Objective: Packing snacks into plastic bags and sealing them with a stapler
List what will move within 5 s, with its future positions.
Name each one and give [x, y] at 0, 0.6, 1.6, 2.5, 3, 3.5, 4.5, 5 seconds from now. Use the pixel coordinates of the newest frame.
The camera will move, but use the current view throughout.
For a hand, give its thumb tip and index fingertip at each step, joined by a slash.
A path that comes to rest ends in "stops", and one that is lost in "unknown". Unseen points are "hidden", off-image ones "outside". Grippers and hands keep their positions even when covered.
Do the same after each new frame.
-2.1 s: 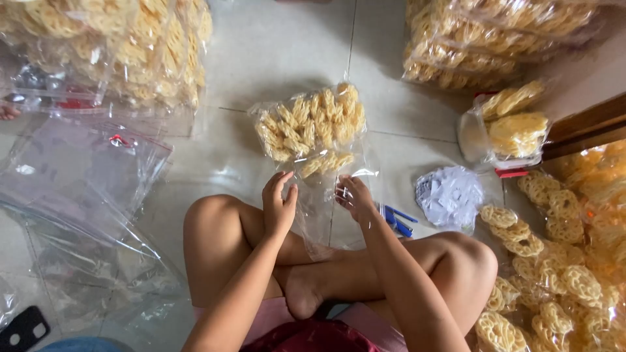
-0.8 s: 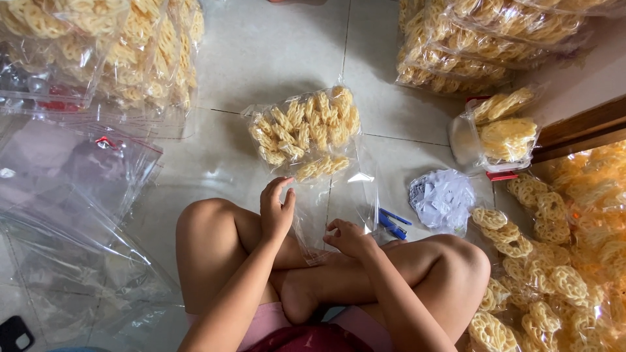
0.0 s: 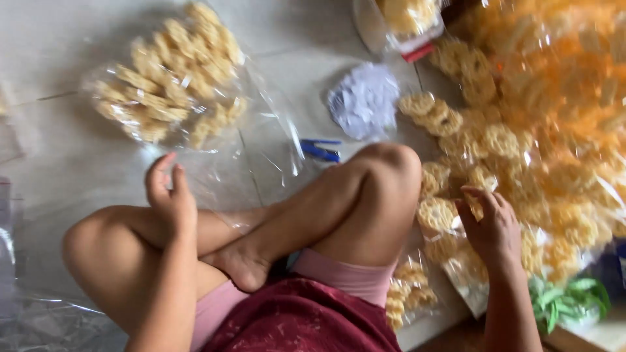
small packet of ring crackers: [479, 188] [488, 184] [222, 226] [230, 213] [228, 222] [229, 221] [229, 218] [334, 183]
left hand: [179, 170]/[174, 157] [181, 178]/[175, 164] [215, 234]/[225, 216] [244, 261]/[237, 212] [228, 244]/[223, 212] [229, 241]/[224, 211] [223, 236]/[220, 207] [251, 210]/[235, 173]
right hand: [460, 206]/[468, 191] [486, 185]/[508, 182] [269, 227]/[262, 214] [270, 235]/[256, 219] [268, 238]/[256, 225] [269, 236]/[257, 221] [271, 247]/[262, 203] [352, 180]/[350, 148]

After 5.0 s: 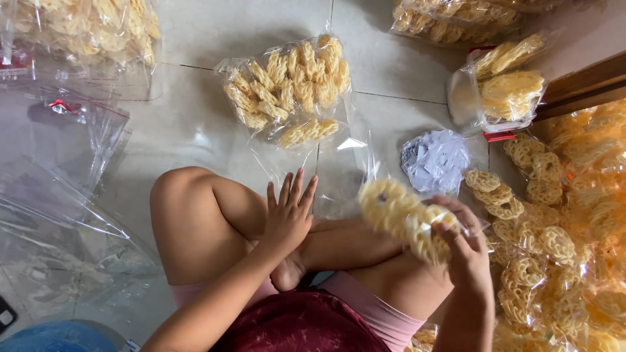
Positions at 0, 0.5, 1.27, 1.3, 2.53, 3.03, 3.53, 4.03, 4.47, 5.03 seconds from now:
large clear plastic bag of snack packets: [298, 117] [294, 120] [297, 118] [298, 117] [310, 102] [304, 106] [305, 107] [304, 107] [306, 109] [304, 99]
small packet of ring crackers: [408, 219] [331, 158] [357, 135] [360, 134] [368, 127] [361, 118] [359, 118] [357, 118] [367, 121] [369, 122]
left hand: [310, 215]/[316, 176] [319, 198]/[326, 173] [319, 203]/[332, 184] [320, 202]/[332, 183] [328, 139]/[327, 114] [274, 143]/[264, 147] [274, 149]/[275, 153] [270, 141]/[269, 149] [263, 146]/[266, 149] [257, 141]/[259, 143]
right hand: [430, 222]/[434, 194] [340, 189]/[350, 169] [366, 154]/[386, 155] [366, 153]/[391, 157] [374, 133]/[360, 123] [351, 136]/[346, 122] [355, 139]/[351, 128] [350, 136]/[348, 122] [353, 143]/[349, 124] [341, 223]/[330, 195]

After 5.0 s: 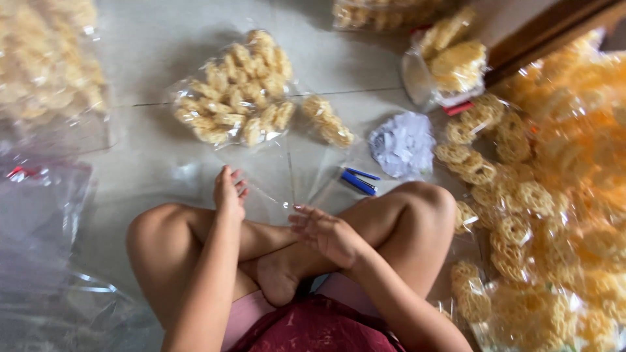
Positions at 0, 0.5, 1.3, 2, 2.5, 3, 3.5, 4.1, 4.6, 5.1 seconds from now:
small packet of ring crackers: hidden [543, 319] outside [540, 316] [538, 323] [499, 229] [301, 250] [264, 237] [270, 231] [292, 280]
left hand: [225, 167]/[228, 169] [223, 168]/[225, 165] [315, 220]/[311, 201] [268, 252]/[273, 237] [288, 242]/[294, 226] [306, 256]/[313, 236] [300, 276]/[297, 257] [258, 237]/[253, 228] [236, 230]/[267, 217] [295, 275]/[314, 260]
right hand: [316, 228]/[302, 204] [471, 336]/[478, 313] [594, 339]/[594, 339] [599, 272]/outside [563, 326]/outside [505, 252]/[499, 211] [313, 231]/[309, 208] [292, 263]/[293, 229] [290, 279]/[299, 253] [321, 279]/[322, 225]

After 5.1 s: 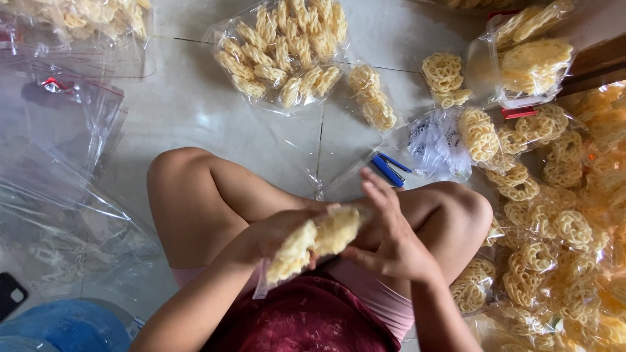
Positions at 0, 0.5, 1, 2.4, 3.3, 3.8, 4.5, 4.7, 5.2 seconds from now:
small packet of ring crackers: [311, 242] [461, 164] [372, 130] [363, 103] stops
small packet of ring crackers: [478, 135] [478, 135] [478, 135] [470, 145] [453, 165] [319, 192] [435, 148] [413, 185] [342, 104]
left hand: [315, 238]/[335, 227] [343, 184]/[343, 140] [346, 161]/[350, 137] [281, 143]/[265, 130] [327, 179]/[325, 157] [319, 215]/[320, 183] [336, 187]/[342, 182] [332, 178]/[349, 158] [325, 175]/[352, 152]
right hand: [342, 248]/[360, 193] [492, 164]/[504, 144] [373, 146]/[388, 134] [441, 173]/[483, 139] [485, 202]/[480, 190] [329, 213]/[330, 183] [452, 152]/[463, 125] [422, 170]/[418, 146] [344, 130]/[347, 104]

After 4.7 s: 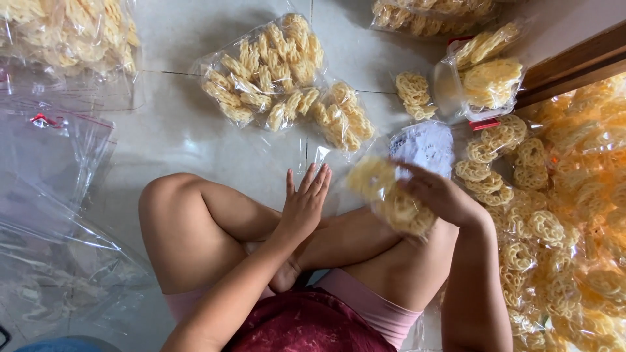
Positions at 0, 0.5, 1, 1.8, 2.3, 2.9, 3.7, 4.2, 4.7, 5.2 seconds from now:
small packet of ring crackers: [391, 196] [320, 124] [327, 136] stops
small packet of ring crackers: [415, 95] [415, 95] [415, 95] [415, 95] [341, 106] [307, 190] [290, 202] [291, 197] [281, 194] [270, 189]
left hand: [315, 195]/[330, 174] [308, 193]/[332, 168] [321, 204]/[335, 189] [293, 190]/[300, 180] [305, 189]/[291, 156] [311, 202]/[305, 189] [281, 184]/[303, 210] [292, 225]/[277, 167] [252, 189]/[269, 163] [228, 181]/[259, 167]
right hand: [398, 181]/[392, 158] [323, 148]/[323, 123] [339, 173]/[348, 144] [418, 128]/[417, 140] [363, 161]/[363, 166] [311, 198]/[311, 174] [318, 204]/[326, 150] [316, 194]/[307, 188] [313, 191]/[305, 189] [322, 205]/[314, 173]

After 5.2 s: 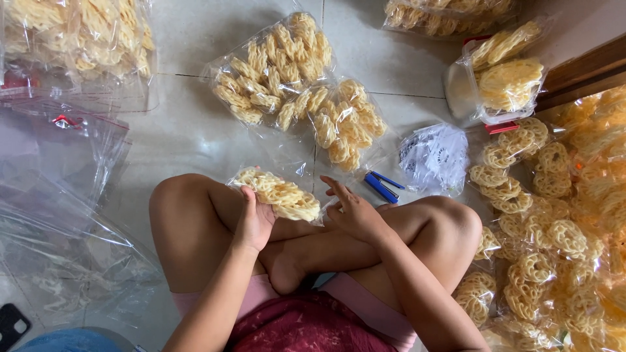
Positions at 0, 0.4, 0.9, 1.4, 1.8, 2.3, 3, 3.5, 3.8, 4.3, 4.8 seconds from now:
small packet of ring crackers: [279, 194] [291, 189] [296, 181] [407, 151] [354, 178] [309, 162] [311, 152] [325, 146] [324, 137] [326, 132] [326, 132]
left hand: [237, 185]/[268, 171] [255, 193]/[276, 177] [271, 189]/[275, 182] [338, 202]/[330, 164] [322, 180]/[324, 158] [292, 166]/[269, 158] [297, 165]/[293, 164] [289, 160]/[293, 166] [296, 165]/[302, 173] [290, 163]/[296, 171] [287, 163]/[294, 173]
right hand: [331, 211]/[324, 179] [315, 206]/[317, 180] [312, 207]/[320, 187] [428, 163]/[430, 158] [354, 182]/[371, 165] [335, 180]/[358, 157] [318, 174]/[327, 158] [336, 169]/[337, 138] [323, 155]/[320, 135] [319, 153]/[309, 134] [331, 171]/[319, 144]

